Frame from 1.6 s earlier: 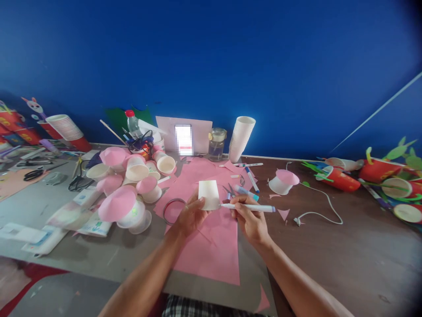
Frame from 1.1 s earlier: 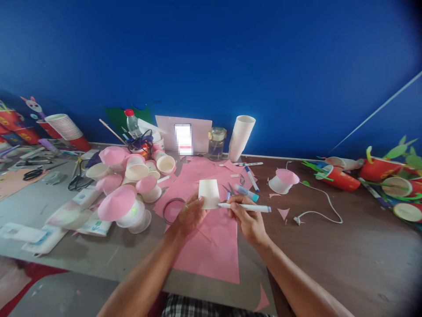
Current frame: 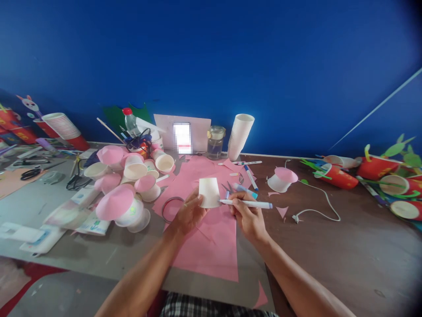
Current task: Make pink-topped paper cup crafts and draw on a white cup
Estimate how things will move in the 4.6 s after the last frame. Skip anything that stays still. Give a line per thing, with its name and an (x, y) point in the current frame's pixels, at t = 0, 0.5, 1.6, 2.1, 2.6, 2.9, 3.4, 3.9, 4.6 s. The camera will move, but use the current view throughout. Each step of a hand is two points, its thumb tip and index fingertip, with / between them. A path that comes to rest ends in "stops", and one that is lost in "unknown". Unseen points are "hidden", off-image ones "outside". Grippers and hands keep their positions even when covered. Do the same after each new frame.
white marker with blue end: (247, 203) (248, 203) (234, 211) (234, 210) (246, 210) (241, 216) (241, 216) (242, 214) (239, 212)
left hand: (205, 194)/(208, 181) (205, 194)/(209, 182) (201, 188)/(210, 186) (200, 189)/(209, 184) (207, 192)/(211, 184) stops
right hand: (233, 199)/(230, 203) (235, 198)/(231, 201) (223, 207)/(219, 195) (223, 208)/(219, 195) (235, 204)/(231, 196) (226, 208)/(222, 202) stops

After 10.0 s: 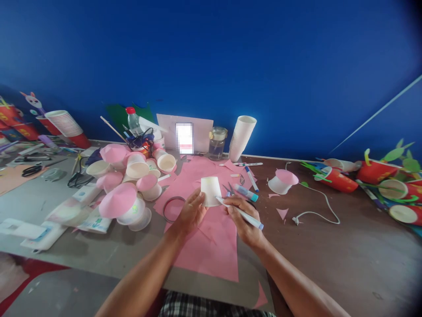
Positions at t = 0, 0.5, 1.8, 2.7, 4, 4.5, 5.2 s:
white marker with blue end: (241, 212) (242, 210) (236, 202) (247, 198) (247, 206) stops
left hand: (207, 192)/(212, 191) (206, 192)/(211, 191) (207, 193)/(207, 181) (219, 204)/(216, 187) (220, 208)/(220, 191) stops
right hand: (230, 207)/(223, 204) (232, 204)/(226, 202) (224, 201)/(226, 187) (243, 197)/(238, 182) (237, 201)/(231, 196) stops

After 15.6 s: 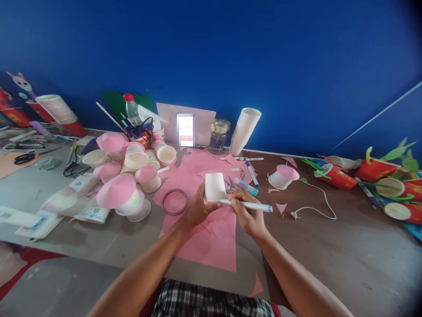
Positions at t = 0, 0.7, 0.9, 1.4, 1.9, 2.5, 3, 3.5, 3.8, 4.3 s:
white marker with blue end: (247, 205) (246, 205) (250, 202) (248, 204) (248, 203) (252, 199) (254, 196) (244, 202) stops
right hand: (233, 198)/(230, 204) (233, 197)/(230, 202) (237, 195)/(233, 197) (234, 197)/(230, 200) (234, 197)/(229, 198) (239, 192)/(235, 195) (245, 188)/(237, 182) (231, 194)/(231, 183) stops

